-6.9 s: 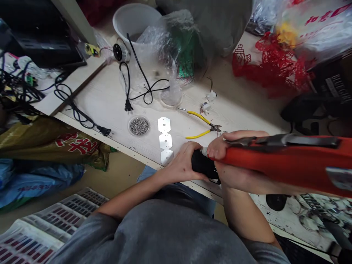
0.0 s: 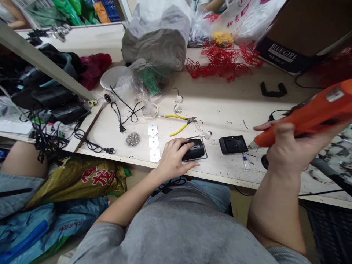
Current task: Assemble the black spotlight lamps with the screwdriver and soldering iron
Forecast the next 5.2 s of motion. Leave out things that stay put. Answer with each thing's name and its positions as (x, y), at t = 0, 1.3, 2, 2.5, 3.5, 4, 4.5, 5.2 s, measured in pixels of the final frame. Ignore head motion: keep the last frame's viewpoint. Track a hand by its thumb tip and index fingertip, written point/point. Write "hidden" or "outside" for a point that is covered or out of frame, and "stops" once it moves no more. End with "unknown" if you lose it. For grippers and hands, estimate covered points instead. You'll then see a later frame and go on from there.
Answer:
orange electric screwdriver: hidden (232, 146) (219, 122) (201, 122) (163, 138) (195, 151) (250, 112) (262, 137)
black spotlight housing with cord: (193, 150) (192, 148) (191, 147) (183, 150) (175, 150) (178, 149) (183, 147) (184, 147)
black housing cover: (194, 147) (195, 147) (194, 147) (188, 150) (182, 149) (185, 147) (190, 145) (190, 143)
left hand: (198, 163)/(193, 142) (201, 158)/(193, 145) (200, 159)/(193, 139) (191, 163)/(187, 135) (189, 162)/(182, 143) (187, 158)/(181, 143) (192, 160)/(180, 145) (185, 161)/(179, 145)

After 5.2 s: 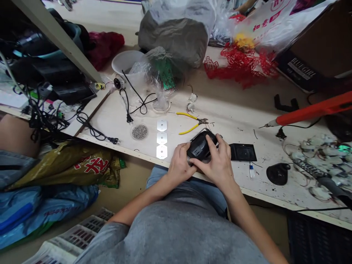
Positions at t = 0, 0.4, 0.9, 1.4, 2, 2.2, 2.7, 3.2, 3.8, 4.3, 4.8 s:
black spotlight housing with cord: (200, 148) (199, 149) (198, 146) (200, 146) (200, 145) (199, 147) (199, 148) (199, 150) (199, 150) (199, 151) (199, 140)
black housing cover: (202, 144) (202, 145) (237, 112) (234, 117) stops
white wired LED plate: hidden hidden (196, 147) (198, 146) (199, 146) (199, 145) (199, 144) (199, 147) (199, 146) (199, 147) (223, 144)
left hand: (193, 161)/(191, 144) (194, 161)/(189, 139) (195, 159)/(186, 138) (199, 159)/(190, 138) (201, 159)/(191, 138) (203, 159)/(192, 137) (207, 158)/(193, 136) (207, 161)/(194, 138) (207, 160)/(194, 137) (205, 160)/(195, 138) (204, 153)/(196, 134)
right hand: (188, 157)/(203, 136) (193, 154)/(204, 135) (222, 119)/(243, 105) (224, 136)/(227, 130) (214, 155)/(211, 155) (214, 151)/(210, 150) (212, 150)/(210, 150) (211, 149)/(209, 149) (209, 147)/(208, 151) (206, 147)/(209, 149) (229, 154)/(227, 155)

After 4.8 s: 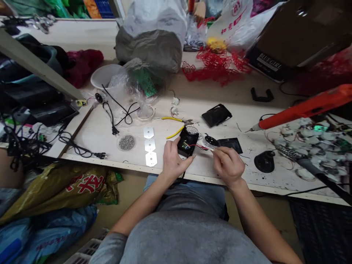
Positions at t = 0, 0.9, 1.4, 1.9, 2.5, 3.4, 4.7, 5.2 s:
orange electric screwdriver: (305, 109) (305, 109) (331, 116) outside (350, 131) (338, 133) (351, 150) (341, 148)
black spotlight housing with cord: (188, 142) (217, 145) (216, 149) stops
round black lens holder: (211, 141) (238, 146) (234, 145) (234, 146) (233, 146) (234, 145) (188, 128) (187, 126)
white wired LED plate: (208, 143) (236, 146) (232, 146) (232, 146) (231, 146) hidden (233, 145) (233, 145)
left hand: (193, 155)/(183, 137) (235, 160)/(235, 138) (231, 153)/(237, 137) (230, 153)/(232, 143) (229, 150)/(231, 145) (233, 156)/(236, 143) (189, 134)/(189, 123) (189, 130)/(188, 120)
right hand: (216, 151)/(213, 153) (245, 158)/(238, 158) (287, 122)/(309, 105) outside/(302, 111) (316, 144)/(273, 115) outside/(272, 120) outside/(297, 137) outside/(284, 135)

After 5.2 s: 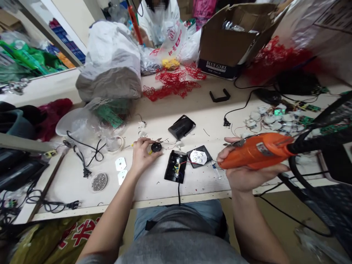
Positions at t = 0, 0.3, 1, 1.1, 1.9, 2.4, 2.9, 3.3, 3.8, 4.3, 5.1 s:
orange electric screwdriver: (257, 152) (253, 148) (245, 135) (243, 131) (234, 112) (234, 112) (234, 112) (234, 112) (234, 112) (234, 112) (248, 123)
left hand: (159, 151)/(155, 142) (159, 152)/(155, 143) (156, 155)/(152, 147) (156, 155)/(153, 147) (157, 155)/(153, 147) (157, 155)/(153, 147) (156, 156)/(153, 147) (156, 155)/(154, 147) (157, 155)/(153, 147) (157, 156)/(154, 147) (161, 160)/(157, 146)
right hand: (288, 166)/(225, 143) (281, 161)/(223, 140) (255, 147)/(227, 136) (244, 144)/(230, 133) (198, 162)/(201, 148) (198, 163)/(203, 149) (198, 163)/(202, 149) (198, 163)/(201, 149) (198, 163)/(202, 150) (198, 163)/(201, 150) (215, 128)/(235, 117)

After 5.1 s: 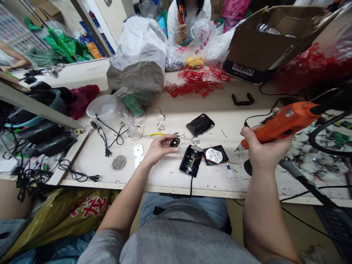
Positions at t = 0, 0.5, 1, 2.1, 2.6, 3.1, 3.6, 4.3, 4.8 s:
orange electric screwdriver: (281, 125) (327, 157) (323, 176) (328, 184) (342, 195) (350, 204) (321, 173) (299, 150) (286, 143)
round black lens holder: (174, 142) (209, 155) (216, 158) (209, 149) (210, 150) (210, 151) (216, 155) stops
left hand: (180, 150)/(177, 137) (213, 165)/(212, 150) (220, 170)/(220, 154) (216, 153)/(208, 143) (217, 154)/(210, 145) (218, 154)/(211, 145) (218, 163)/(219, 151) stops
right hand: (242, 126)/(265, 119) outside/(282, 132) outside/(268, 149) outside/(285, 151) unknown

